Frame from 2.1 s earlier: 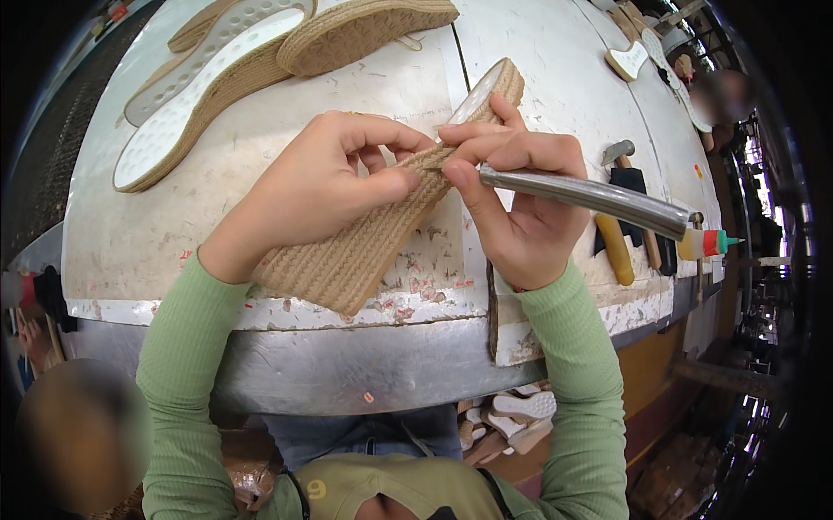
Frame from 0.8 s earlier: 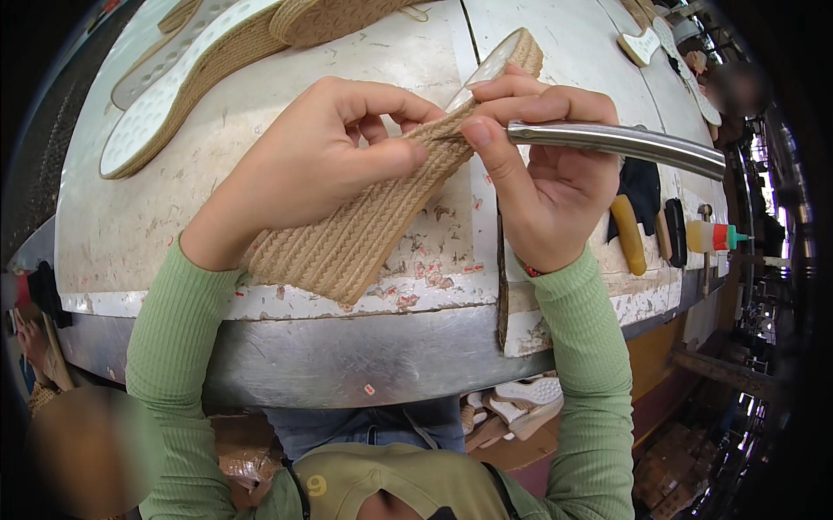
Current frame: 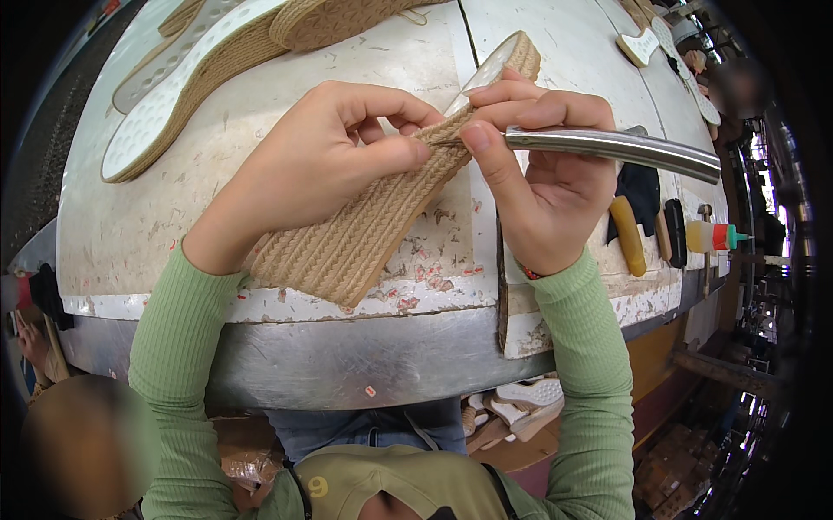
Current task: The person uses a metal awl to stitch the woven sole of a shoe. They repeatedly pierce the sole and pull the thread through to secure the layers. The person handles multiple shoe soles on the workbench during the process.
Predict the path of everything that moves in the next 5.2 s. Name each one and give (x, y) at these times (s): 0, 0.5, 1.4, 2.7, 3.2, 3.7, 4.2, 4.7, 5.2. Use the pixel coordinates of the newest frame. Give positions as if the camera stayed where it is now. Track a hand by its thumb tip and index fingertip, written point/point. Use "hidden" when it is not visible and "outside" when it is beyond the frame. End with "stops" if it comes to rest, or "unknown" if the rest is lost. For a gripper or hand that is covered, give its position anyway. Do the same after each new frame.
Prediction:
metal-handled awl: (584, 140) (589, 144) (589, 140) (583, 125) (587, 141) (588, 135) (587, 128) (586, 128) (576, 122)
right hand: (467, 135)/(496, 113) (460, 134)/(490, 116) (458, 127)/(508, 105) (474, 128)/(522, 96) (469, 129)/(511, 114) (476, 140)/(525, 119) (476, 137)/(520, 109) (475, 132)/(505, 107) (470, 133)/(498, 113)

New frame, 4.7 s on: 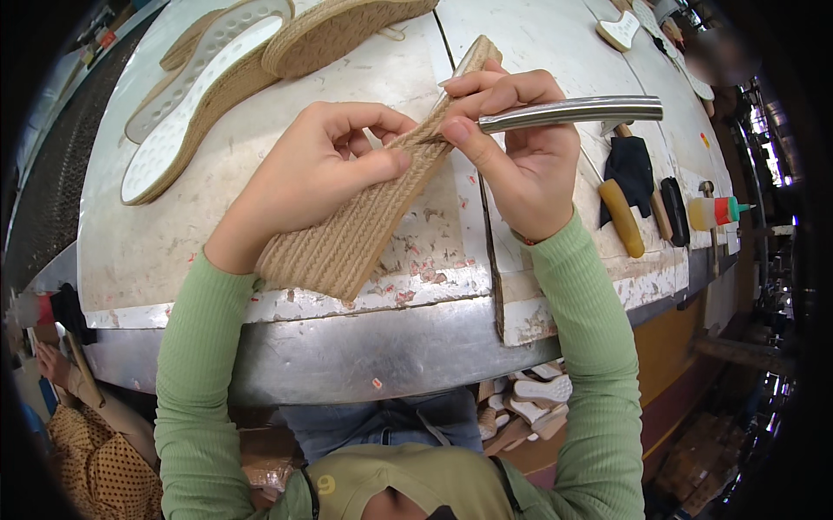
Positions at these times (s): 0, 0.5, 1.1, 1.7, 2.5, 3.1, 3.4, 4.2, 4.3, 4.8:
metal-handled awl: (547, 113) (538, 110) (540, 111) (544, 112) (546, 113) (530, 208) (528, 233) (501, 251) (501, 253) (524, 242)
right hand: (445, 133)/(468, 106) (440, 134)/(464, 112) (443, 133)/(460, 105) (446, 133)/(470, 105) (440, 132)/(471, 99) (439, 170)/(466, 172) (448, 182)/(470, 185) (435, 179)/(459, 192) (436, 178)/(457, 190) (439, 178)/(471, 192)

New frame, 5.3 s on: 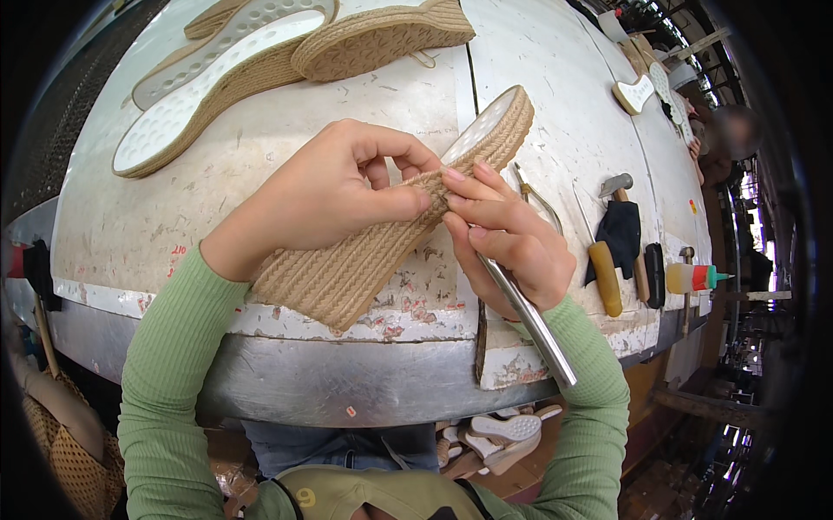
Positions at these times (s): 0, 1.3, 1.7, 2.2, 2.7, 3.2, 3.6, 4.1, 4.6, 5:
metal-handled awl: (513, 298) (554, 240) (566, 188) (568, 180) (562, 143) (562, 151) (560, 166) (564, 167) (555, 177) (557, 172)
left hand: (422, 200)/(427, 180) (428, 204)/(429, 184) (435, 217)/(431, 178) (435, 214)/(434, 180) (427, 209)/(425, 180) (423, 197)/(431, 183) (419, 191)/(424, 181) (418, 212)/(429, 182) (419, 199)/(434, 179) (428, 198)/(438, 177)
right hand: (451, 217)/(482, 235) (463, 207)/(517, 196) (465, 187)/(514, 159) (467, 183)/(520, 155) (461, 163)/(507, 128) (471, 169)/(516, 135) (466, 177)/(507, 148) (476, 179)/(521, 151) (458, 182)/(501, 163) (468, 177)/(512, 161)

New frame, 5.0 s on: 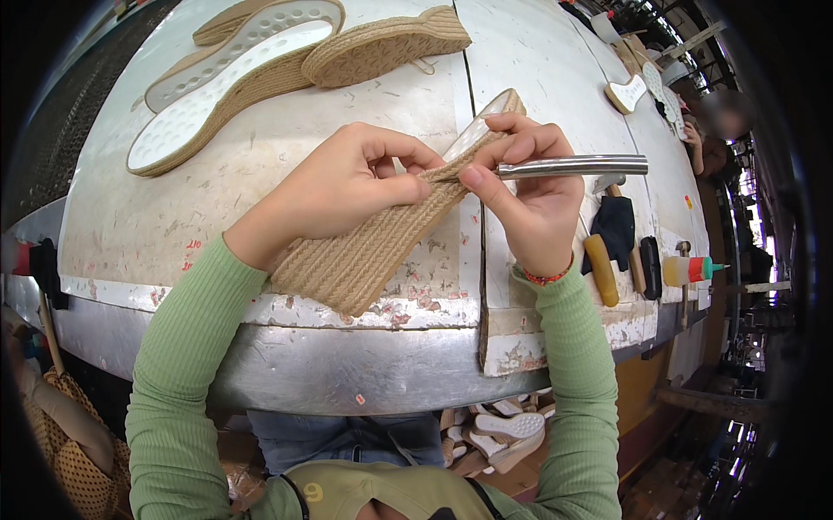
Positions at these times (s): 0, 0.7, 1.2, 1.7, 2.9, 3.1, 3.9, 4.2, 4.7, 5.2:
woven jute wedge sole: (392, 224) (396, 228) (399, 228) (400, 225) (398, 222) (399, 222) (402, 229) (402, 226) (411, 226) (414, 226)
metal-handled awl: (547, 166) (566, 160) (551, 179) (545, 202) (540, 220) (543, 217) (547, 162) (586, 207) (563, 197) (570, 205)
left hand: (430, 194)/(439, 176) (434, 205)/(431, 173) (423, 201)/(422, 175) (421, 193)/(421, 180) (425, 190)/(426, 181) (424, 191)/(425, 183) (432, 203)/(434, 183) (429, 204)/(432, 172) (435, 207)/(448, 159) (435, 203)/(454, 158)
right hand: (466, 174)/(506, 158) (491, 168)/(530, 149) (466, 179)/(506, 160) (454, 187)/(494, 182) (462, 196)/(504, 201) (461, 191)/(509, 179) (467, 170)/(518, 141) (496, 190)/(537, 179) (481, 194)/(526, 165) (480, 201)/(529, 188)

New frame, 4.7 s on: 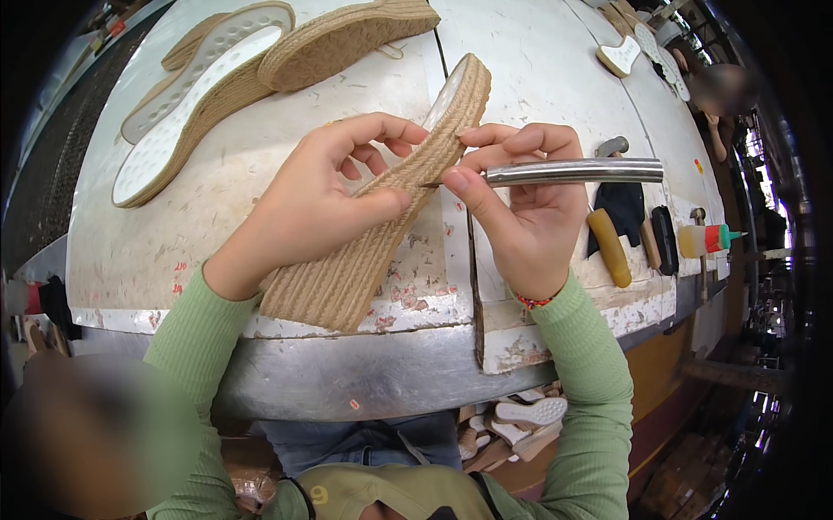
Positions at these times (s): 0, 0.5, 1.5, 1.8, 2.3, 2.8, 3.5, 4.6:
metal-handled awl: (549, 172) (556, 179) (537, 246) (540, 237) (550, 187) (547, 139) (566, 194) (559, 189)
left hand: (406, 200)/(419, 145) (405, 195)/(424, 143) (405, 193)/(429, 144) (403, 190)/(428, 145) (406, 189)/(434, 152) stops
right hand: (453, 178)/(501, 140) (451, 187)/(505, 165) (436, 206)/(480, 207) (441, 204)/(494, 200) (445, 182)/(495, 162) (455, 163)/(503, 121) (450, 188)/(509, 170) (453, 182)/(510, 163)

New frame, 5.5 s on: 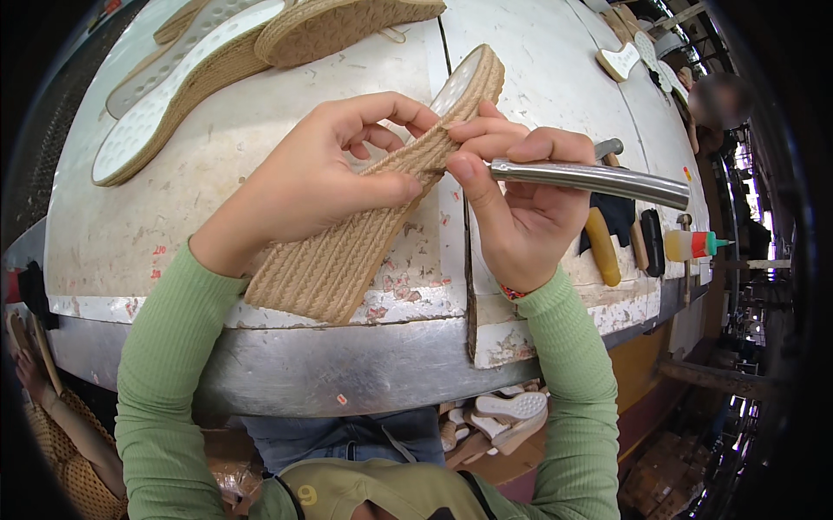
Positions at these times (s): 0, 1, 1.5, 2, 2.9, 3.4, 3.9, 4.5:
metal-handled awl: (565, 175) (560, 140) (574, 190) (572, 190) (566, 175) (568, 182) (566, 151) (559, 151)
left hand: (420, 187)/(433, 139) (414, 173)/(430, 135) (412, 172)/(431, 134) (412, 174)/(431, 136) (414, 169)/(428, 133) (415, 177)/(429, 136) (418, 185)/(429, 136) (416, 174)/(423, 136)
right hand: (455, 162)/(512, 141) (453, 155)/(496, 118) (457, 179)/(509, 156) (454, 177)/(506, 160) (453, 165)/(500, 143) (452, 168)/(479, 155) (466, 154)/(508, 128) (460, 161)/(502, 129)

